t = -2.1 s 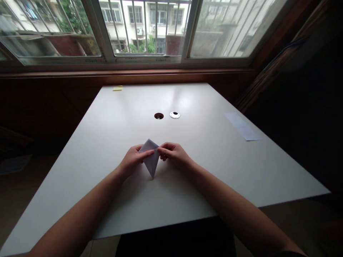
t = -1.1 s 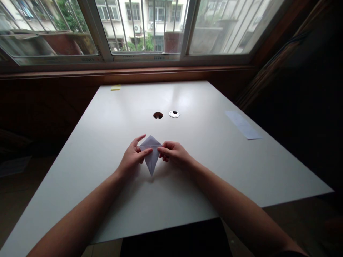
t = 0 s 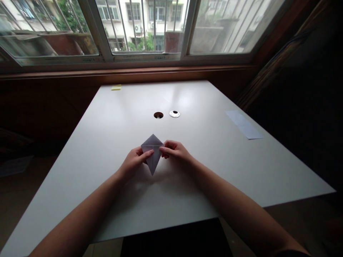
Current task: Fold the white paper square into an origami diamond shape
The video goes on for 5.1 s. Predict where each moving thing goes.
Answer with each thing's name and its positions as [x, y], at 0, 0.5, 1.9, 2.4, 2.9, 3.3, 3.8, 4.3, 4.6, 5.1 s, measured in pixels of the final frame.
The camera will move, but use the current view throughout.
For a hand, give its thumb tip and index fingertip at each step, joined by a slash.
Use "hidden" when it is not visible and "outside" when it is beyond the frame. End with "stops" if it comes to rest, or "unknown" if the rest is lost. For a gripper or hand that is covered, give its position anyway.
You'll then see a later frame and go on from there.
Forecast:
folded white origami paper: [153, 152] [150, 151] [150, 158] [151, 148] [153, 150] [154, 150] [155, 147] [155, 146] [155, 145] [153, 148]
left hand: [153, 151]/[155, 152] [150, 150]/[151, 148] [150, 162]/[152, 160] [147, 153]/[143, 144] [150, 154]/[153, 151] [148, 154]/[151, 152] [145, 152]/[147, 149] [144, 149]/[144, 147] [143, 149]/[144, 147] [145, 152]/[149, 150]
right hand: [161, 149]/[164, 152] [159, 152]/[159, 152] [162, 156]/[159, 153] [164, 149]/[160, 148] [160, 154]/[156, 151] [160, 155]/[159, 153] [166, 150]/[164, 149] [171, 146]/[169, 146] [171, 146]/[169, 146] [166, 152]/[166, 151]

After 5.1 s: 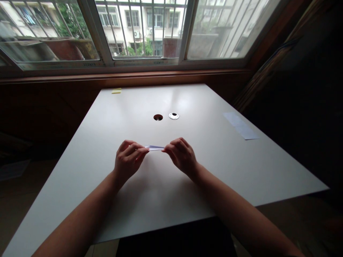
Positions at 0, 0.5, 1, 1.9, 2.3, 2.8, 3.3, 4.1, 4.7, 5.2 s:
folded white origami paper: [154, 148] [151, 147] [151, 149] [150, 148] [160, 147] [159, 153] [159, 153] [162, 151] [160, 159] [158, 161]
left hand: [146, 152]/[149, 150] [145, 152]/[149, 150] [149, 157]/[154, 153] [152, 161]/[159, 157] [150, 160]/[156, 157] [147, 156]/[153, 157] [147, 153]/[147, 151] [152, 159]/[156, 147] [151, 157]/[154, 149] [150, 157]/[153, 150]
right hand: [166, 152]/[166, 151] [167, 152]/[167, 144] [163, 158]/[158, 155] [160, 159]/[159, 158] [160, 162]/[157, 160] [161, 159]/[158, 150] [163, 154]/[161, 146] [165, 149]/[163, 149] [161, 154]/[159, 151] [161, 155]/[157, 153]

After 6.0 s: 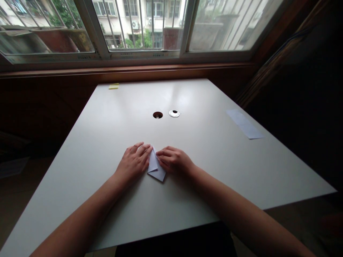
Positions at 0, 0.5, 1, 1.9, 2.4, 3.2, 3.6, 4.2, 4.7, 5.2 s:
folded white origami paper: [156, 166] [156, 168] [156, 170] [160, 175] [160, 176] [163, 172] [164, 170] stops
left hand: [149, 158]/[153, 148] [149, 160]/[155, 155] [149, 162]/[155, 156] [151, 164]/[160, 161] [152, 165]/[159, 161] [152, 164]/[160, 156] stops
right hand: [160, 161]/[157, 161] [161, 163]/[157, 163] [162, 166]/[157, 167] [163, 157]/[158, 156] [164, 156]/[158, 155] [163, 155]/[159, 152] [163, 159]/[160, 154] [165, 158]/[166, 162] stops

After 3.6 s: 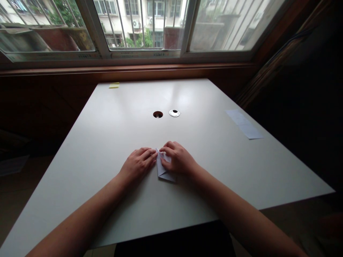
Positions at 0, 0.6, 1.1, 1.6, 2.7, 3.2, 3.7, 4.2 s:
right hand: [163, 158]/[160, 153] [164, 157]/[166, 161] [164, 158]/[165, 161] [164, 158]/[166, 162] [165, 158]/[166, 161] [164, 158]/[167, 162] [164, 159]/[167, 162] [172, 162]/[169, 160]

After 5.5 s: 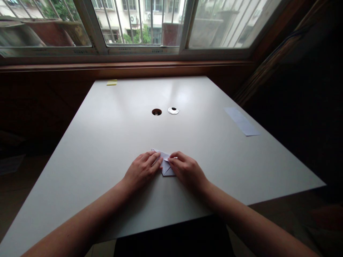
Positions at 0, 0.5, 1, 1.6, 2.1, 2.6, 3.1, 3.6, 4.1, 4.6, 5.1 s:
left hand: [160, 168]/[164, 159] [161, 168]/[162, 154] [161, 168]/[161, 152] [161, 166]/[161, 157] [160, 165]/[159, 156] [160, 165]/[159, 156] [160, 165]/[158, 155] [160, 165]/[159, 156] [160, 165]/[158, 156] [160, 165]/[159, 158] [159, 165]/[161, 153]
right hand: [172, 164]/[168, 164] [172, 166]/[167, 164] [174, 166]/[167, 165] [175, 166]/[170, 167] [174, 166]/[170, 166] [173, 167]/[171, 167] [172, 168]/[167, 168] stops

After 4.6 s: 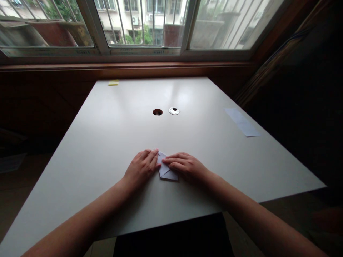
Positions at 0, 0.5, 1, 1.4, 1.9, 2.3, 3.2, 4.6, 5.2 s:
right hand: [173, 168]/[169, 170] [173, 168]/[169, 169] [173, 169]/[169, 170] [173, 170]/[168, 167] [169, 177]/[164, 159] [173, 164]/[167, 155] [169, 165]/[168, 166] [170, 167]/[167, 165] [171, 168]/[166, 165]

